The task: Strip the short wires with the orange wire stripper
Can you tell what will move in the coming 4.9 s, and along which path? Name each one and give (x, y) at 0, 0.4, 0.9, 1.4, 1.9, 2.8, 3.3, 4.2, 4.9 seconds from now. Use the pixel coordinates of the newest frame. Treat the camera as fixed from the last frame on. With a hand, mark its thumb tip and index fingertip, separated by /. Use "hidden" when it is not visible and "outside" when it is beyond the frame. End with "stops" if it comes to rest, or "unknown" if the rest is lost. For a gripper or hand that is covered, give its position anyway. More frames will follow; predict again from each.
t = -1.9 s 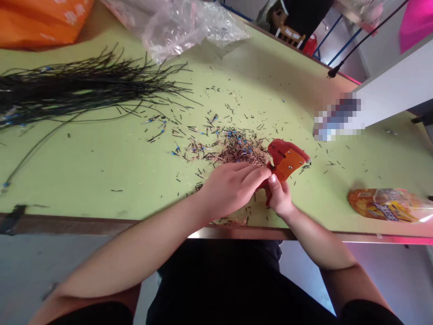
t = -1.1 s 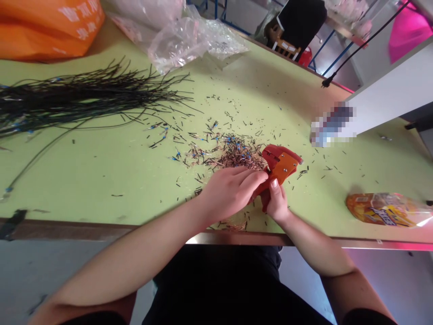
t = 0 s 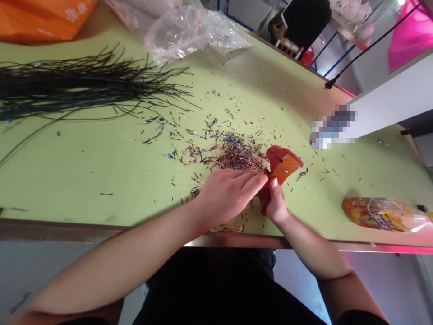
orange wire stripper: (280, 168) (278, 169) (284, 171) (275, 178) (271, 180) (271, 176) (269, 176) stops
short black wire: hidden hidden (263, 174) (250, 159) (247, 164) (248, 160) (247, 161) (243, 162) (242, 159)
left hand: (257, 181)/(266, 181) (255, 180)/(265, 181) (255, 172)/(258, 174) (247, 160)/(247, 160) (247, 161)/(240, 161) (242, 161)/(245, 162) (242, 162)/(242, 161) (237, 159)/(240, 160) (224, 160)/(237, 163)
right hand: (273, 177)/(257, 178) (270, 177)/(256, 198) (290, 179)/(260, 190) (284, 184)/(257, 206) (279, 185)/(256, 206) (278, 180)/(257, 200) (273, 181)/(256, 200) (263, 183)/(260, 203) (261, 187)/(250, 202)

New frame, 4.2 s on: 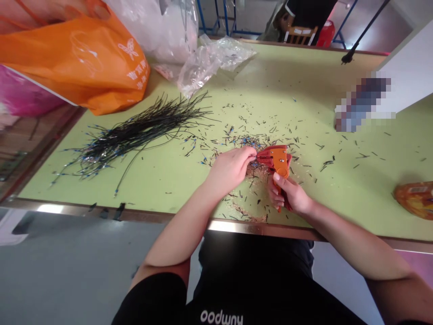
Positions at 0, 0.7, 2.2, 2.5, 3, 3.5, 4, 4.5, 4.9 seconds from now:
orange wire stripper: (280, 165) (278, 166) (287, 163) (289, 160) (292, 161) (295, 162) (294, 161) (294, 160) (332, 144)
short black wire: (256, 158) (256, 156) (272, 163) (273, 163) hidden hidden hidden hidden (263, 156)
left hand: (251, 156)/(254, 157) (240, 159)/(253, 161) (268, 165)/(269, 163) (267, 167)/(273, 165) (272, 171)/(273, 173) (274, 174)/(275, 175) (275, 176)/(276, 177) (272, 174)/(275, 173) (263, 158)/(261, 162)
right hand: (275, 173)/(277, 193) (273, 178)/(268, 193) (284, 174)/(268, 177) (287, 172)/(270, 169) (290, 173)/(272, 171) (293, 172)/(274, 171) (290, 172)/(271, 176) (293, 169)/(278, 189) (336, 147)/(303, 157)

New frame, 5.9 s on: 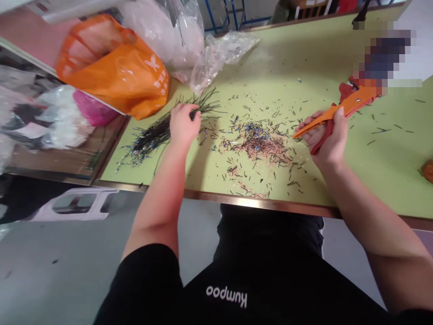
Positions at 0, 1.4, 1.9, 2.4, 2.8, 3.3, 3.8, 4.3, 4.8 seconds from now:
orange wire stripper: (346, 107) (331, 111) (328, 113) (325, 114) (320, 118) (305, 127) (293, 136) (299, 128) (297, 132)
short black wire: hidden hidden hidden hidden (206, 118) (214, 157) (222, 158) (227, 158) (227, 153)
left hand: (199, 112)/(199, 108) (160, 127)/(157, 126) (84, 59)/(82, 62) outside (203, 123)/(209, 121) (229, 155)/(235, 152) (236, 159)/(240, 152) (269, 149)/(274, 147) (272, 147)/(275, 147)
right hand: (344, 104)/(317, 119) (328, 109)/(306, 122) (324, 110)/(304, 124) (320, 111)/(301, 125) (294, 131)/(292, 126) (290, 146)/(282, 141) (277, 160)/(276, 159) (280, 149)/(279, 145) (277, 150)/(277, 148)

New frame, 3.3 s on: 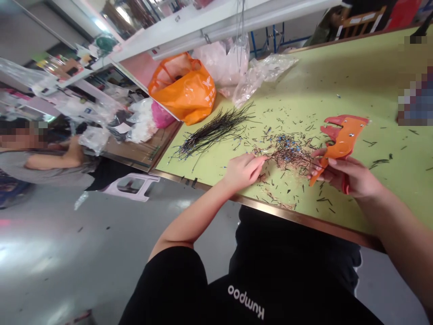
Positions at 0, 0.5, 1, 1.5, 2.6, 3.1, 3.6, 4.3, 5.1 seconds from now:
orange wire stripper: (344, 144) (329, 152) (336, 144) (333, 148) (316, 156) (313, 158) (311, 157) (404, 129) (347, 144)
short black wire: (248, 162) (254, 164) (258, 165) (258, 161) (289, 148) (290, 151) (287, 151) (253, 119) (257, 143)
left hand: (261, 163)/(266, 161) (267, 167)/(270, 162) (301, 161)/(305, 160) (304, 160)/(307, 161) (287, 150)/(290, 150) (287, 151)/(289, 152) (285, 150)/(287, 153) (257, 124)/(257, 127) (284, 147)/(288, 144)
right hand: (325, 161)/(316, 155) (310, 173)/(308, 172) (314, 162)/(312, 159) (310, 164)/(309, 162) (319, 162)/(305, 177) (311, 166)/(303, 181) (303, 164)/(306, 183) (380, 133)/(367, 144) (326, 153)/(320, 155)

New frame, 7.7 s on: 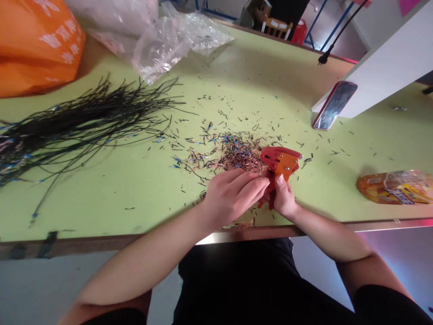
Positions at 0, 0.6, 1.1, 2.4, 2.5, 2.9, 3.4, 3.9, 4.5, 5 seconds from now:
orange wire stripper: (281, 167) (276, 169) (280, 168) (310, 117) (311, 118) (318, 121) (269, 169) stops
short black wire: (204, 178) (199, 165) (203, 157) (201, 158) (200, 161) (200, 161) (211, 145) (210, 148) (210, 152) (208, 152)
left hand: (264, 184)/(269, 184) (244, 160)/(253, 158) (246, 159)/(250, 160) (240, 158)/(241, 157) (241, 158)/(241, 158) (241, 157)/(241, 157) (241, 155)/(245, 155) (242, 159)/(243, 157) (241, 158)/(242, 158) (240, 159)/(240, 166)
right hand: (279, 173)/(266, 191) (288, 165)/(265, 190) (296, 158)/(269, 187) (309, 133)/(306, 124) unknown

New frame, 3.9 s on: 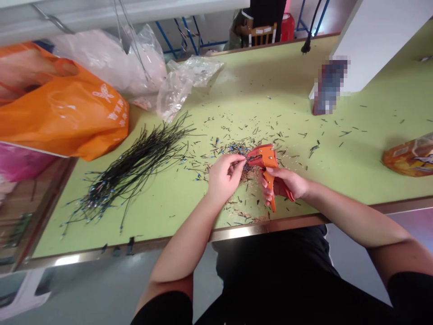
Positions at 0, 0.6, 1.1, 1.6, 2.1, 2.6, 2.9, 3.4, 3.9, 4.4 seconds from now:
orange wire stripper: (269, 165) (268, 166) (269, 164) (322, 132) (271, 159) (272, 161) (275, 158) (276, 158) (272, 158) (266, 165)
short black wire: (215, 158) (216, 161) (215, 162) (195, 137) (211, 178) (213, 184) (213, 185) (213, 185) (213, 185) (214, 182)
left hand: (243, 161)/(244, 159) (243, 160)/(244, 160) (242, 161)/(244, 167) (200, 142)/(206, 148) (248, 165)/(250, 165) (256, 171)/(255, 176) (258, 173)/(257, 179) (259, 173)/(258, 180) (258, 174)/(258, 180) (255, 162)/(255, 168)
right hand: (265, 169)/(266, 186) (263, 165)/(265, 182) (266, 168)/(269, 183) (324, 126)/(308, 144) (276, 159)/(259, 172) (275, 161)/(256, 171) (275, 160)/(261, 173) (274, 162)/(263, 170) (273, 160)/(268, 178) (269, 168)/(257, 185)

